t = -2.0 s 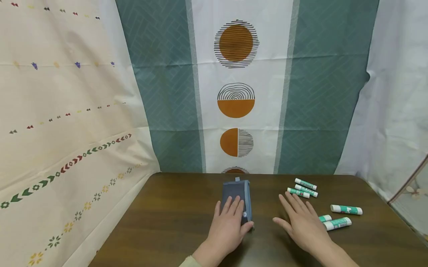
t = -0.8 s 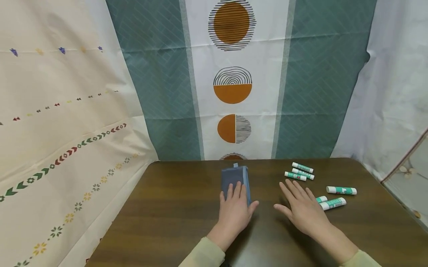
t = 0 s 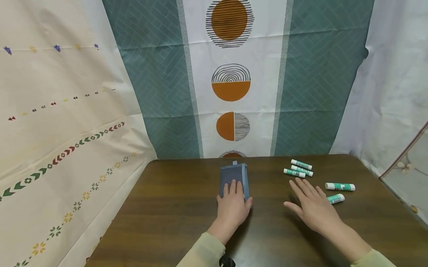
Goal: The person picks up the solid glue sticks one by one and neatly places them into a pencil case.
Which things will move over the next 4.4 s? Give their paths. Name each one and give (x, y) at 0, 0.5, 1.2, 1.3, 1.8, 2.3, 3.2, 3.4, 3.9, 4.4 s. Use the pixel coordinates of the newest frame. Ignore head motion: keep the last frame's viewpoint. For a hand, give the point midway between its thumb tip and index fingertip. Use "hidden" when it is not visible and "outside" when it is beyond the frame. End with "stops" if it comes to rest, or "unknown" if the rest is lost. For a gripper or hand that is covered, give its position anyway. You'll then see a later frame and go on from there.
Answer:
green and white glue stick: (333, 200) (333, 200) (333, 200) (333, 200) (333, 200) (333, 200) (333, 200) (328, 203) (328, 207) (329, 210)
left hand: (243, 191) (238, 192) (234, 197) stops
right hand: (286, 194) (299, 194) (317, 195) (318, 197) (325, 199) (331, 202) (339, 204) (339, 204) (343, 207) (344, 213)

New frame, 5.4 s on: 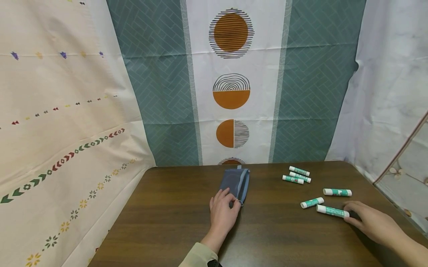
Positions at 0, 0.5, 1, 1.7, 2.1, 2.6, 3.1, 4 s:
green and white glue stick: (333, 211) (335, 211) (334, 210) (317, 200) (297, 192) (278, 192) (264, 191) (245, 192)
right hand: (343, 217) (344, 216) (344, 215) (327, 207) (307, 199) (286, 198) (271, 196) (253, 196)

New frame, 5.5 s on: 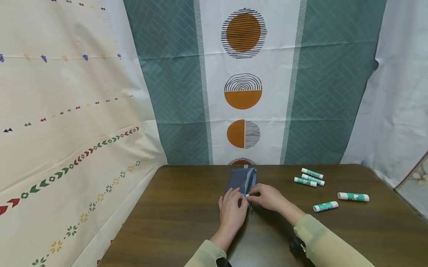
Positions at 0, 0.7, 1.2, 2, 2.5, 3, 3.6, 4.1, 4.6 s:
right hand: (245, 199) (244, 199) (246, 199) (245, 200) (244, 199) (245, 200) (247, 197) (255, 189) (271, 185)

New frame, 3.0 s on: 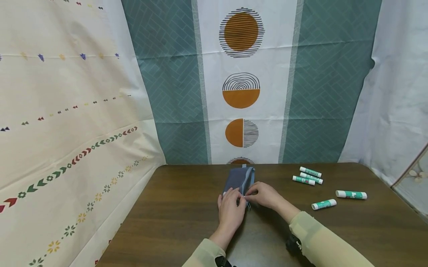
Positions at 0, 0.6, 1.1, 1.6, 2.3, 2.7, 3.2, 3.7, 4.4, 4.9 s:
right hand: (243, 198) (245, 196) (254, 188) (270, 184) (292, 183) (307, 182) (322, 184) (330, 190) (334, 197) (334, 201)

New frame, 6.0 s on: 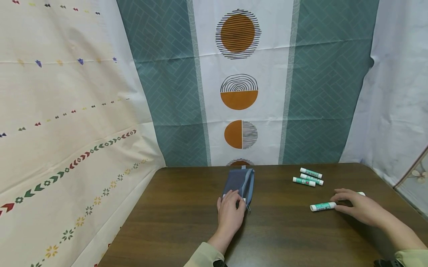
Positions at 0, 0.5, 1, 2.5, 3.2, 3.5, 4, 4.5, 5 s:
green and white glue stick: (323, 206) (324, 208) (324, 209) (323, 201) (318, 195) (311, 192) (294, 192) (278, 192) (262, 192)
right hand: (332, 206) (332, 207) (333, 209) (332, 205) (328, 200) (321, 198) (303, 197) (286, 197) (269, 196)

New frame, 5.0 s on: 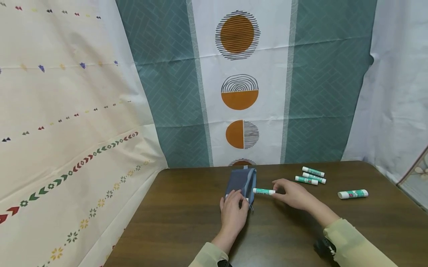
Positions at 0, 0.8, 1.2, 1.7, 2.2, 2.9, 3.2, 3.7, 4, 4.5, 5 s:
green and white glue stick: (264, 191) (251, 193) (247, 194) (244, 195) (242, 195) hidden hidden hidden hidden hidden hidden
right hand: (272, 195) (257, 195) (252, 196) (248, 197) (246, 196) (244, 197) (245, 198) (244, 198) (244, 198) (245, 197) (254, 194)

